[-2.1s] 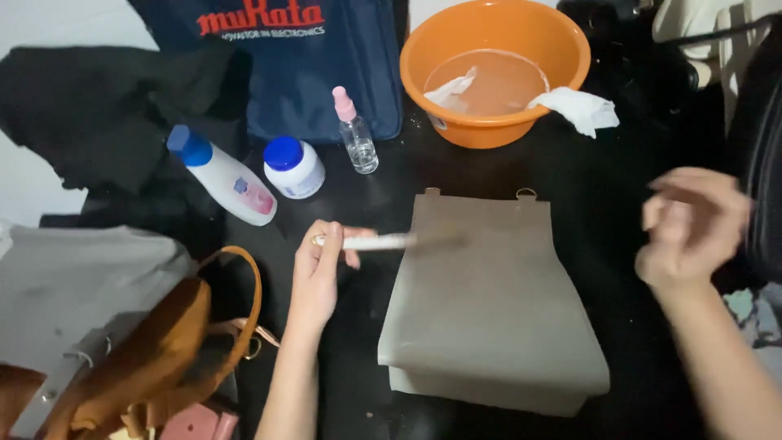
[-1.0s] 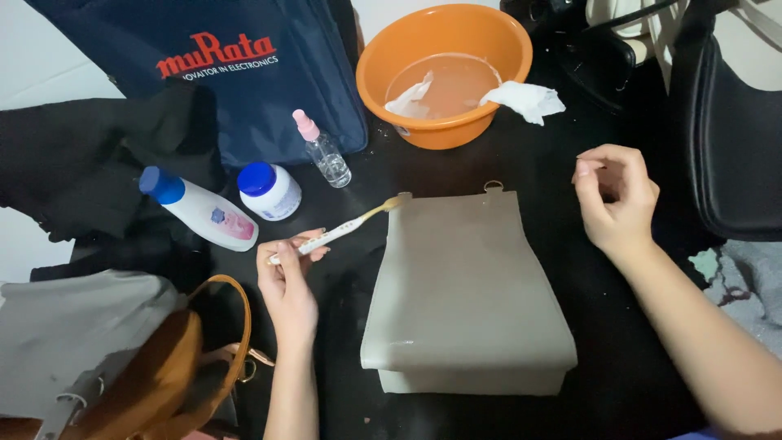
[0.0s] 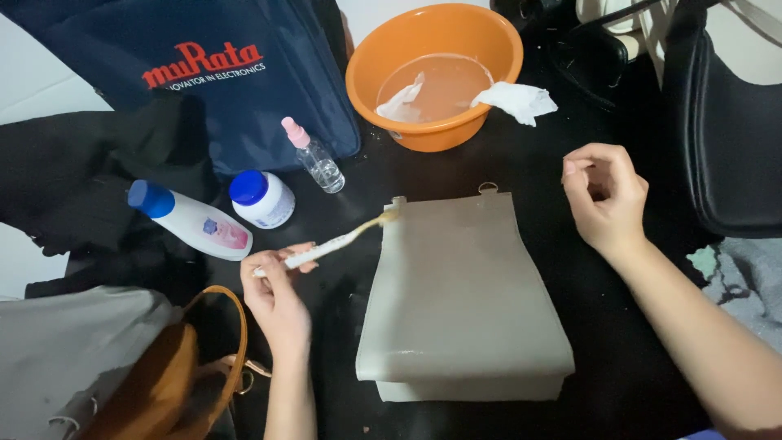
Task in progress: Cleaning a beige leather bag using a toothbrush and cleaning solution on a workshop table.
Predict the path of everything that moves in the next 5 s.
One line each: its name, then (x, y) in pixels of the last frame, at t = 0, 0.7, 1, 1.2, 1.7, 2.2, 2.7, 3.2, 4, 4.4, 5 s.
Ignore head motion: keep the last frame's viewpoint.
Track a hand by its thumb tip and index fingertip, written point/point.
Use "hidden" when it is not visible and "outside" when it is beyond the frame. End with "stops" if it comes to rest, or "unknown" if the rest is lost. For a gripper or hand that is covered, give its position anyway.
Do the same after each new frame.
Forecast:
white and yellow toothbrush: (328, 247) (323, 282) (324, 289) (327, 300) (337, 270) (329, 259) (344, 292) (373, 313) (336, 253) (362, 249) (365, 298)
left hand: (265, 258)/(284, 265) (233, 267)/(259, 280) (240, 264)/(266, 278) (243, 259)/(268, 272) (265, 252)/(285, 269) (255, 254)/(279, 265) (260, 254)/(286, 276) (283, 259)/(305, 295) (249, 256)/(286, 285) (290, 251)/(312, 274) (263, 257)/(297, 296)

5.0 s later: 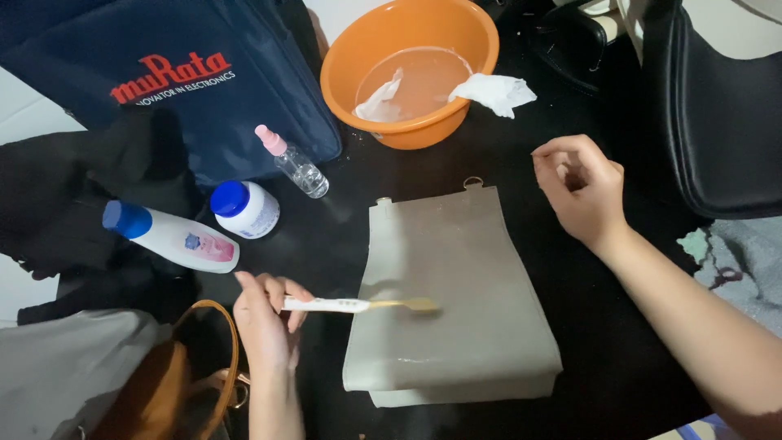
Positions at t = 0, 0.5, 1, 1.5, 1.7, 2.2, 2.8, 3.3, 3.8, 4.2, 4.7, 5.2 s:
white and yellow toothbrush: (351, 306) (346, 322) (329, 344) (315, 319) (295, 361) (305, 368) (332, 315) (310, 246) (332, 291) (284, 353) (323, 252) (333, 275)
left hand: (242, 272)/(280, 310) (238, 276)/(273, 325) (231, 276)/(255, 329) (208, 281)/(241, 326) (191, 291)/(220, 340) (205, 285)/(237, 341) (217, 277)/(255, 321) (228, 270)/(265, 288) (226, 267)/(257, 306) (175, 292)/(221, 317) (274, 260)/(278, 254) (275, 258)/(298, 267)

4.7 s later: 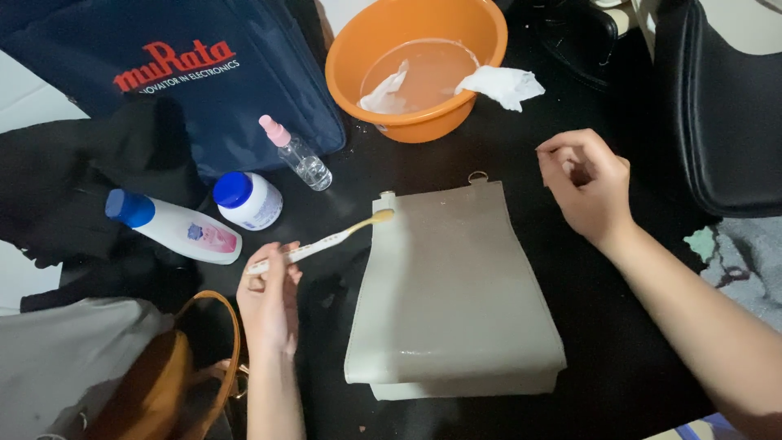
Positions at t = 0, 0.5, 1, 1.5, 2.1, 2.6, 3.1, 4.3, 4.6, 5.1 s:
white and yellow toothbrush: (325, 243) (336, 267) (307, 251) (311, 249) (307, 249) (311, 232) (333, 260) (339, 248) (317, 256) (361, 240)
left hand: (277, 251)/(280, 245) (277, 249)/(301, 259) (246, 250)/(269, 252) (251, 243)/(275, 247) (249, 245)/(272, 246) (272, 242)/(293, 233) (284, 247)/(308, 259) (292, 245)/(316, 257) (256, 250)/(293, 258) (321, 247)/(334, 246)

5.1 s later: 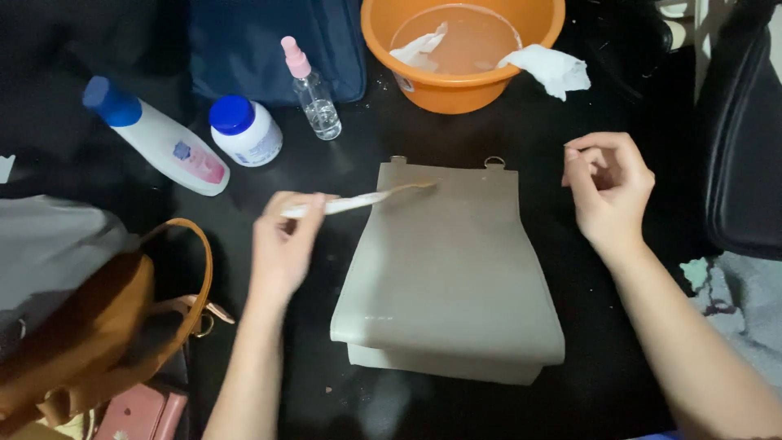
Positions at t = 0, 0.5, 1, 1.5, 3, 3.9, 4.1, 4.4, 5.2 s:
white and yellow toothbrush: (362, 200) (364, 199) (330, 194) (345, 199) (362, 197) (436, 195) (427, 179) (434, 179) (314, 186)
left hand: (318, 199)/(331, 201) (323, 201)/(335, 198) (298, 198)/(307, 197) (310, 201)/(322, 199) (332, 203)/(333, 195) (395, 187)/(393, 187) (395, 182)/(392, 182) (399, 177)/(397, 180) (253, 197)/(260, 196)

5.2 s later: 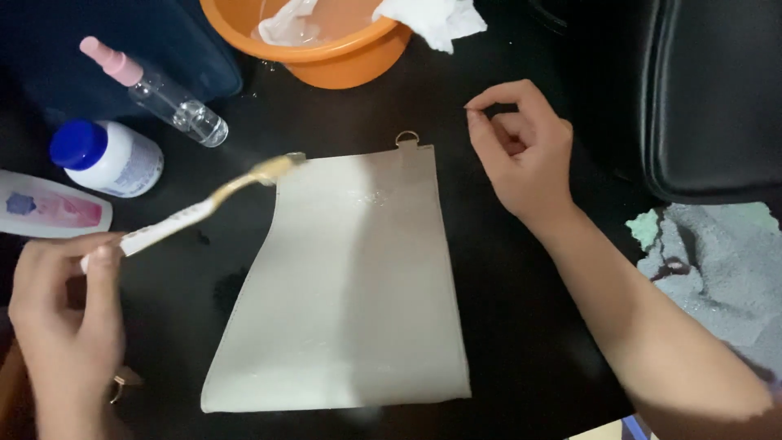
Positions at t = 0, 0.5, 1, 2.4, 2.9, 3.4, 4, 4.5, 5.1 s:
white and yellow toothbrush: (195, 213) (185, 232) (197, 234) (209, 290) (212, 281) (205, 271) (217, 277) (216, 272) (205, 256)
left hand: (109, 249)/(124, 242) (96, 260)/(113, 266) (107, 260)/(123, 270) (108, 269)/(117, 311) (118, 262)/(125, 308) (122, 254)/(129, 295) (130, 256)/(132, 303) (142, 254)/(143, 297) (146, 252)/(147, 283)

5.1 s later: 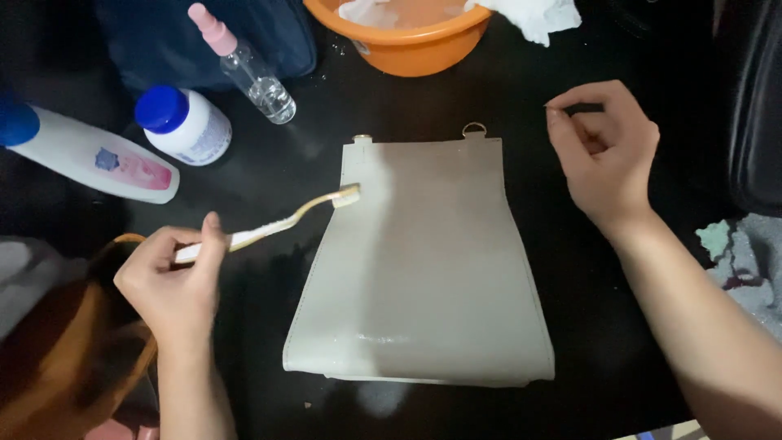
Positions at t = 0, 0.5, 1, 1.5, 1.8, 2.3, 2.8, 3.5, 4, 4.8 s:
white and yellow toothbrush: (269, 229) (300, 214) (328, 197) (313, 268) (560, 271) (542, 172) (572, 220) (599, 245) (547, 134) (562, 235)
left hand: (217, 219)/(215, 249) (255, 216)/(254, 229) (286, 209)/(293, 206) (308, 438)/(336, 318) (535, 414)/(475, 336) (358, 406)/(356, 363) (367, 402)/(369, 380) (380, 395)/(383, 377) (380, 396)/(385, 378) (398, 400)/(403, 395)
right hand: (553, 111)/(558, 105) (546, 116)/(546, 109) (546, 119)/(550, 112) (554, 236)/(530, 230) (522, 386)/(494, 358) (586, 212)/(591, 193) (629, 243)/(598, 214) (660, 256)/(608, 231) (601, 146)/(574, 128) (635, 245)/(579, 223)

